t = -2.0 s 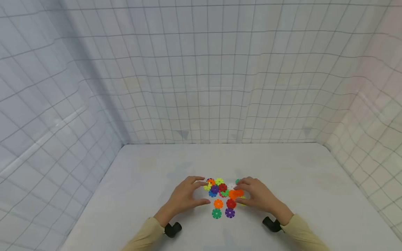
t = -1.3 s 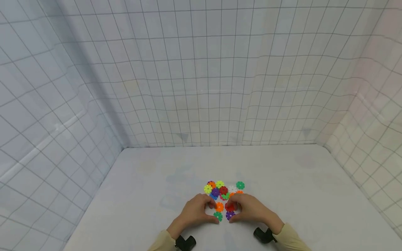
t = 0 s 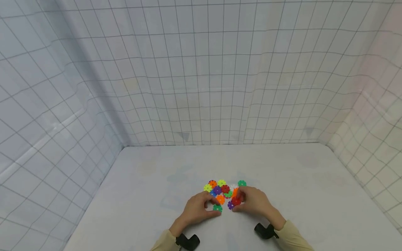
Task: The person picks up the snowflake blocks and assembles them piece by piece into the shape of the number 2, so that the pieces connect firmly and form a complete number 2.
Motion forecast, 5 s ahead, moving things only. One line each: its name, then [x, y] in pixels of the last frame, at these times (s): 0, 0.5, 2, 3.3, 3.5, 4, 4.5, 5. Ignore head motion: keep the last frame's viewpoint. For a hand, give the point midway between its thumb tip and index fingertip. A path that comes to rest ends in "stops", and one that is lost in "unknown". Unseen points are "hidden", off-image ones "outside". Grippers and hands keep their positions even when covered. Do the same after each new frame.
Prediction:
green snowflake block: [217, 208] [218, 209] [216, 190] [219, 181] [219, 182] [219, 184] [220, 182] [221, 181]
red snowflake block: [236, 200] [237, 198] [236, 186] [229, 180] [228, 181] [227, 185] [227, 181] [227, 180]
left hand: [213, 209] [214, 209] [207, 189] [211, 182] [211, 183] [211, 185] [211, 181] [211, 178]
right hand: [228, 204] [229, 199] [228, 185] [224, 184] [224, 185] [222, 187] [224, 185] [225, 182]

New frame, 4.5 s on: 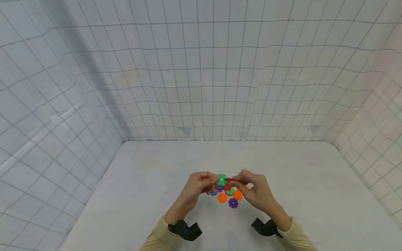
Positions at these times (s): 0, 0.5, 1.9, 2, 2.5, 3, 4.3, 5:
green snowflake block: [222, 180] [222, 179] [216, 179] [215, 178] [215, 177] [214, 176] [217, 178] [219, 182]
yellow snowflake block: [251, 200] [251, 200] [251, 200] [251, 200] [250, 198] [250, 197] [236, 182] [239, 183]
right hand: [226, 184] [226, 181] [232, 176] [234, 179] [246, 195] [243, 197] [230, 177] [232, 179]

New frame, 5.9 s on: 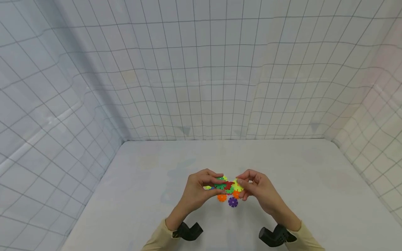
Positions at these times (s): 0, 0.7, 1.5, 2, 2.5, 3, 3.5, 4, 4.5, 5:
green snowflake block: [220, 186] [218, 185] [209, 179] [209, 179] [207, 178] [207, 178] [210, 183] [210, 183] [213, 184] [207, 180]
red snowflake block: [229, 184] [227, 183] [219, 178] stops
yellow snowflake block: [237, 185] [235, 186] [227, 180] [227, 178] [224, 175] stops
left hand: [218, 187] [218, 186] [211, 180] [211, 179] [210, 178] [210, 177] [208, 177] [207, 176] [209, 179] [210, 179]

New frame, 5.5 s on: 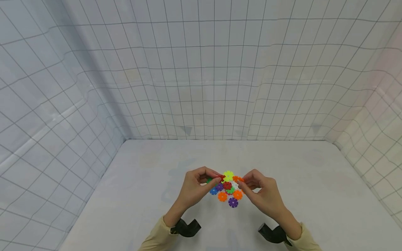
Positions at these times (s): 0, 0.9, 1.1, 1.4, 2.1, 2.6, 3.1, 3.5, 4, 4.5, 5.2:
red snowflake block: [220, 178] [220, 179] [219, 180] [219, 181] [216, 177] [217, 178] [214, 175] stops
yellow snowflake block: [228, 176] [228, 179] [227, 180] [227, 182] [224, 178] [224, 178] [222, 175] stops
orange snowflake block: [238, 179] [236, 184] [235, 184] [234, 186] [232, 181] [232, 181] [229, 179] [228, 179] [226, 176] [224, 174] [228, 178]
left hand: [213, 180] [214, 183] [214, 184] [215, 185] [211, 179] [212, 179] [209, 177] stops
right hand: [235, 184] [229, 190] [229, 191] [228, 191] [227, 188] [227, 187] [240, 178] [239, 191] [240, 192] [241, 191] [235, 189]

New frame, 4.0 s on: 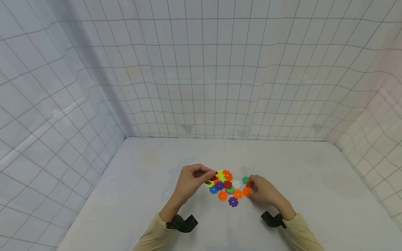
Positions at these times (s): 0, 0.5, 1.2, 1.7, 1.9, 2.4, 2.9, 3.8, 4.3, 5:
orange snowflake block: [227, 176] [226, 174] [229, 177] [227, 174] [227, 174] [230, 177] [232, 177] [227, 186] [227, 187] [226, 190]
orange snowflake block: [247, 191] [247, 191] [243, 187] [241, 182] [242, 183] [242, 184] [242, 183] [235, 190] [235, 191] [234, 196]
left hand: [208, 174] [207, 173] [208, 174] [207, 174] [207, 174] [209, 175] [211, 176] [218, 183] [219, 184] [222, 188]
right hand: [241, 192] [242, 191] [236, 188] [237, 183] [237, 184] [238, 184] [239, 183] [231, 190] [230, 191] [227, 198]

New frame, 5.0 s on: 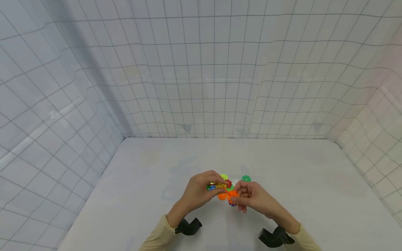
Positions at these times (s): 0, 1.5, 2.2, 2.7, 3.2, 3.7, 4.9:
green snowflake block: [209, 187] [220, 163] [219, 162] [219, 159] stops
orange snowflake block: [225, 190] [242, 171] [241, 170] [239, 170] [238, 169] [237, 170] [237, 173]
orange snowflake block: [233, 195] [246, 179] [244, 178] [242, 178] [241, 178] [239, 179] [239, 181]
yellow snowflake block: hidden [206, 181] [226, 179] [234, 184] stops
left hand: [220, 188] [202, 182] [218, 181] [226, 187] [226, 189] stops
right hand: [226, 197] [241, 178] [240, 177] [238, 177] [236, 177] [234, 180] [235, 185]

